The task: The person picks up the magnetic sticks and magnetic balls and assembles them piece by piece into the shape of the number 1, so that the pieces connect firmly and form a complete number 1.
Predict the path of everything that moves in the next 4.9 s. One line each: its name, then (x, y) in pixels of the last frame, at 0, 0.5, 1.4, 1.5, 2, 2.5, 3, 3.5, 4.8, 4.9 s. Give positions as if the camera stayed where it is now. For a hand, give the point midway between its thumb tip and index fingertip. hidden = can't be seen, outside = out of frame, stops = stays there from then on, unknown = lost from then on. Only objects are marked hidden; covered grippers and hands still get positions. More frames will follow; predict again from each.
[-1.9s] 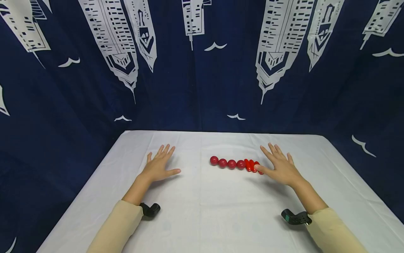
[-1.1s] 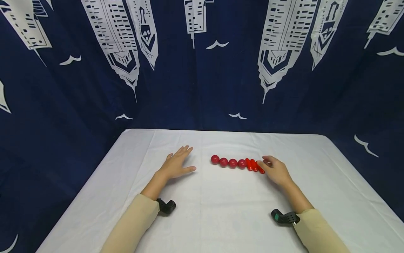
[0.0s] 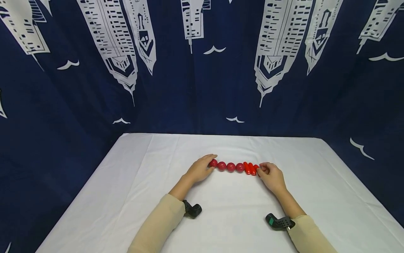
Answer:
red magnetic ball: (213, 164) (213, 163) (204, 163) stops
red magnetic stick: (258, 169) (261, 169) (263, 170) (263, 170) (258, 165) (248, 165) (238, 168) (226, 172) (207, 177) (206, 177)
left hand: (220, 162) (218, 162) (209, 163) stops
right hand: (264, 167) (265, 168) (266, 168) (266, 168) (261, 164) (251, 163) (240, 166) (230, 172) (211, 175) (210, 175)

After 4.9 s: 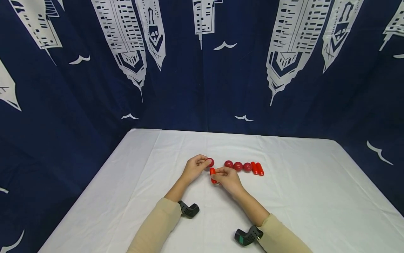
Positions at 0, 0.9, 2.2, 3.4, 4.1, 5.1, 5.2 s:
left hand: (215, 161) (215, 161) (213, 173) (213, 174) (212, 172) (212, 168) (212, 168)
right hand: (217, 173) (216, 172) (215, 172) (213, 173) (218, 170) (232, 163) (232, 164)

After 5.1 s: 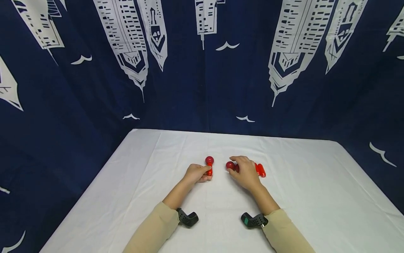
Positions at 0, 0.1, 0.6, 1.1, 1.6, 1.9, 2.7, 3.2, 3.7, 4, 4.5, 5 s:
red magnetic ball: (230, 166) (230, 166) (230, 166) (227, 164) (222, 166) (218, 168) (213, 175) stops
right hand: (233, 164) (233, 165) (234, 166) (232, 164) (225, 166) (222, 169) (217, 176) (216, 178) (216, 178) (217, 177) stops

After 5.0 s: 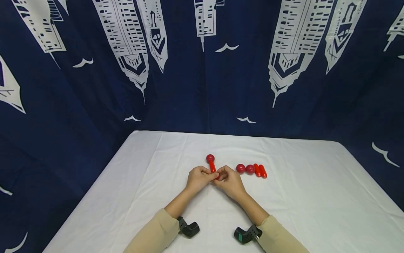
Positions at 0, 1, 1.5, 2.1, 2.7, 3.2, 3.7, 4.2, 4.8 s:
right hand: (219, 177) (219, 178) (224, 176) (247, 170) (266, 165) (267, 167) (269, 168) stops

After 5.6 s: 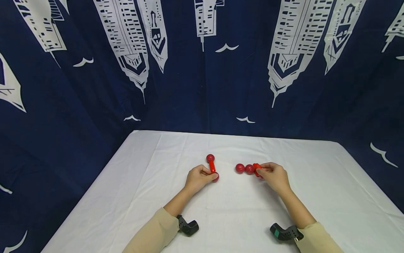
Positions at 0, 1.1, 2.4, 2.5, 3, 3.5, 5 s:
red magnetic stick: (259, 168) (244, 176) (221, 187) (221, 187) (219, 187) (217, 187) (215, 187)
right hand: (264, 169) (248, 173) (225, 184) (224, 184) (222, 185) (222, 185) (219, 190)

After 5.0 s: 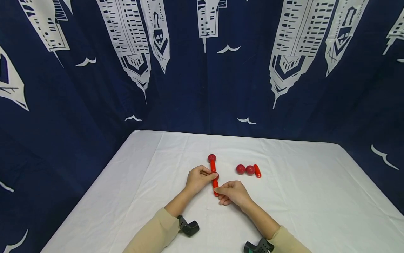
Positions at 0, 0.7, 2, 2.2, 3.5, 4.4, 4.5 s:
left hand: (218, 174) (219, 174) (223, 188) (223, 189) (218, 182) stops
right hand: (220, 191) (220, 192) (222, 192) (222, 192) (222, 189) (225, 184) (227, 181)

